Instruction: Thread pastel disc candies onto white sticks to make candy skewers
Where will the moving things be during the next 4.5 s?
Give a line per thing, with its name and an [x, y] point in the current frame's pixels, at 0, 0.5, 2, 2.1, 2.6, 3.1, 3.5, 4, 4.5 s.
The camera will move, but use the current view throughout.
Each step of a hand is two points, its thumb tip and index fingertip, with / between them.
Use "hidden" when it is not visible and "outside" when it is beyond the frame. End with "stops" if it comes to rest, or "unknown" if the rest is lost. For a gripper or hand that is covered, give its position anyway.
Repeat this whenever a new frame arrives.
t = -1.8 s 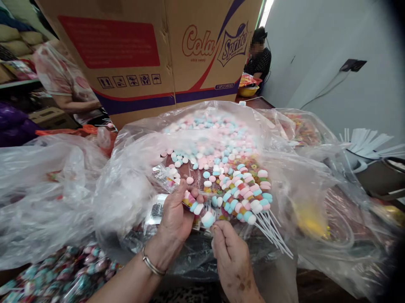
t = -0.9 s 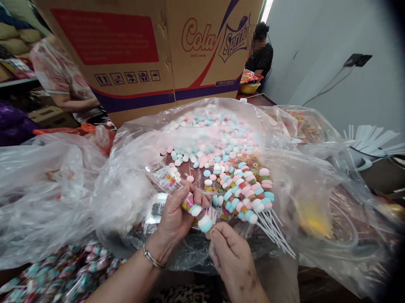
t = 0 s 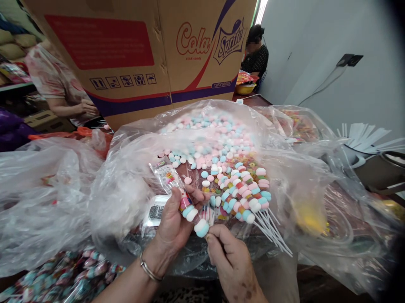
left hand: [178, 184]/[192, 192] [192, 193]/[204, 206] [198, 189]/[198, 197] [195, 189]/[196, 194] [178, 186]/[186, 182] [187, 181]/[184, 188] [179, 176]/[177, 184] [182, 174]/[178, 183] [179, 173]/[178, 183]
right hand: [209, 235]/[206, 249] [213, 232]/[206, 237] [210, 230]/[205, 232] [210, 229]/[205, 234] [202, 234]/[206, 252] [210, 233]/[204, 239] [209, 235]/[203, 245] [207, 233]/[201, 241] [207, 233]/[200, 239]

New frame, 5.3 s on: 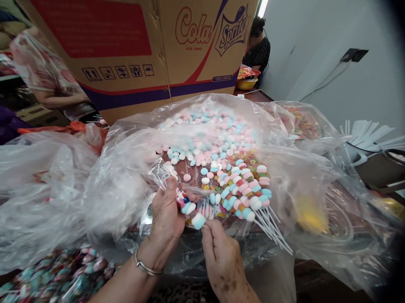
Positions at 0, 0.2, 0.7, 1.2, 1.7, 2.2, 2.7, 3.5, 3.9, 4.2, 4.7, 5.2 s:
pastel candy skewer: [189, 209] [191, 208] [189, 211] [189, 207] [185, 200] [184, 190] [176, 194] [185, 201] [182, 190] [183, 196] [191, 232] [186, 230]
clear printed candy wrapper: [169, 182] [169, 183] [168, 185] [165, 184] [178, 189] [180, 184] [173, 191] [181, 195] [179, 187] [181, 195] [191, 232] [183, 233]
left hand: [180, 174]/[178, 184] [180, 175]/[182, 187] [178, 176]/[181, 178] [184, 177]/[181, 184] [197, 192]/[196, 199] [202, 191]/[198, 189] [168, 170]/[169, 172] [183, 174]/[184, 178] [193, 181]/[194, 184] [132, 172]/[129, 166] [193, 224]/[192, 208] [204, 209]/[202, 227]
right hand: [207, 226]/[201, 235] [210, 225]/[204, 230] [202, 227]/[204, 244] [211, 225]/[204, 228] [202, 219]/[195, 227] [208, 225]/[204, 240] [210, 229]/[203, 228] [207, 221]/[199, 232] [205, 213]/[203, 230] [216, 214]/[209, 223] [214, 224]/[210, 230] [212, 205]/[214, 192]

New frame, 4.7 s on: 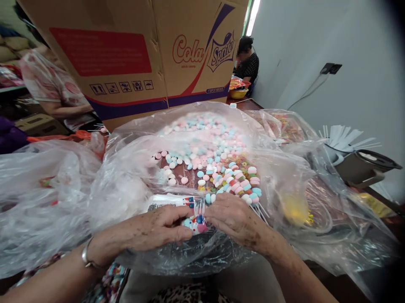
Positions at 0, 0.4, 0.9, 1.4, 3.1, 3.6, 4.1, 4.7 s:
pastel candy skewer: [187, 224] [184, 224] [186, 228] [183, 240] [190, 232] hidden hidden [207, 230]
clear printed candy wrapper: [187, 224] [181, 227] [182, 234] [177, 246] [189, 233] hidden hidden [204, 235]
gold twist tie: hidden hidden hidden hidden hidden hidden [356, 187] [217, 214]
left hand: [189, 215]/[188, 203] [199, 205]/[198, 222] [199, 207]/[193, 215] [200, 225]/[204, 236] [203, 220]/[195, 234] unknown
right hand: [207, 217]/[205, 224] [205, 200]/[208, 190] [198, 211]/[202, 214] [203, 217]/[196, 226] [307, 198]/[303, 197] [306, 210]/[297, 206] [341, 189]/[326, 192] [220, 214]/[219, 229]

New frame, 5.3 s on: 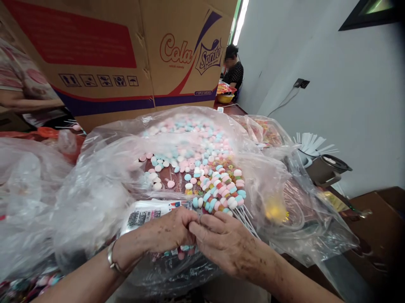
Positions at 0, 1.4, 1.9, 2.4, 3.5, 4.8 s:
pastel candy skewer: [184, 247] [161, 205] hidden hidden hidden hidden
clear printed candy wrapper: [182, 249] [160, 211] hidden hidden hidden hidden
clear printed candy wrapper: hidden hidden [153, 218] [151, 218] [164, 212] [159, 260]
left hand: [197, 247]/[201, 247] [167, 212]/[176, 206] unknown
right hand: [200, 247]/[198, 245] [154, 246]/[161, 258] [179, 205]/[173, 200] [178, 199]/[175, 206] [181, 217]/[176, 224] [238, 208]/[242, 213]

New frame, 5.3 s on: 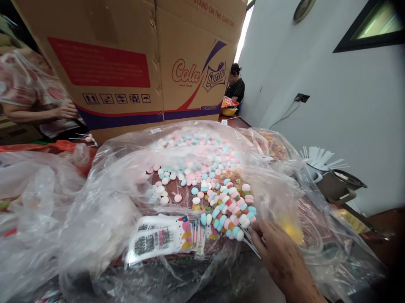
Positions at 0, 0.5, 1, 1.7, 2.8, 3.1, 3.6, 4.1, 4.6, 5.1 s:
clear printed candy wrapper: [171, 272] [171, 258] [170, 246] [171, 248] [175, 254] [175, 254] [171, 268] [163, 289] [169, 275] [174, 278]
pink and white candy skewer: hidden [244, 210] [222, 237] [215, 246] [212, 254] [213, 254] [199, 262] [190, 274] [185, 268] [181, 270]
right hand: [253, 227]/[252, 236] [265, 224]/[258, 222] [257, 244]/[249, 242] [254, 247]/[244, 247] [251, 252]/[242, 255] [250, 254]/[243, 258] [237, 253]/[231, 263] [223, 261]/[221, 274] [221, 258]/[222, 270] [209, 246]/[209, 252]

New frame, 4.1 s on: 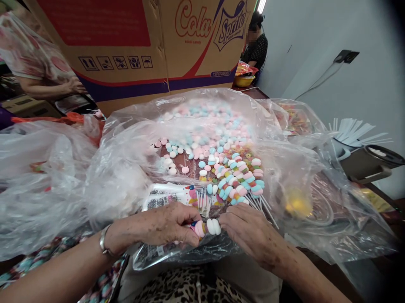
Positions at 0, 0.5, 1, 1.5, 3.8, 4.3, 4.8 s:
clear printed candy wrapper: [171, 237] [177, 228] [181, 231] [183, 238] hidden hidden [202, 229]
pink and white candy skewer: [195, 229] [191, 225] [187, 225] [187, 234] hidden hidden [204, 227]
left hand: [204, 244]/[194, 241] [195, 250]/[189, 237] [210, 236]/[206, 230] [202, 204]/[196, 223] unknown
right hand: [226, 222]/[223, 232] [225, 219]/[224, 229] [213, 210]/[213, 215] [207, 215]/[206, 224] [327, 193]/[318, 194] [301, 201]/[296, 198] [340, 192]/[325, 186]

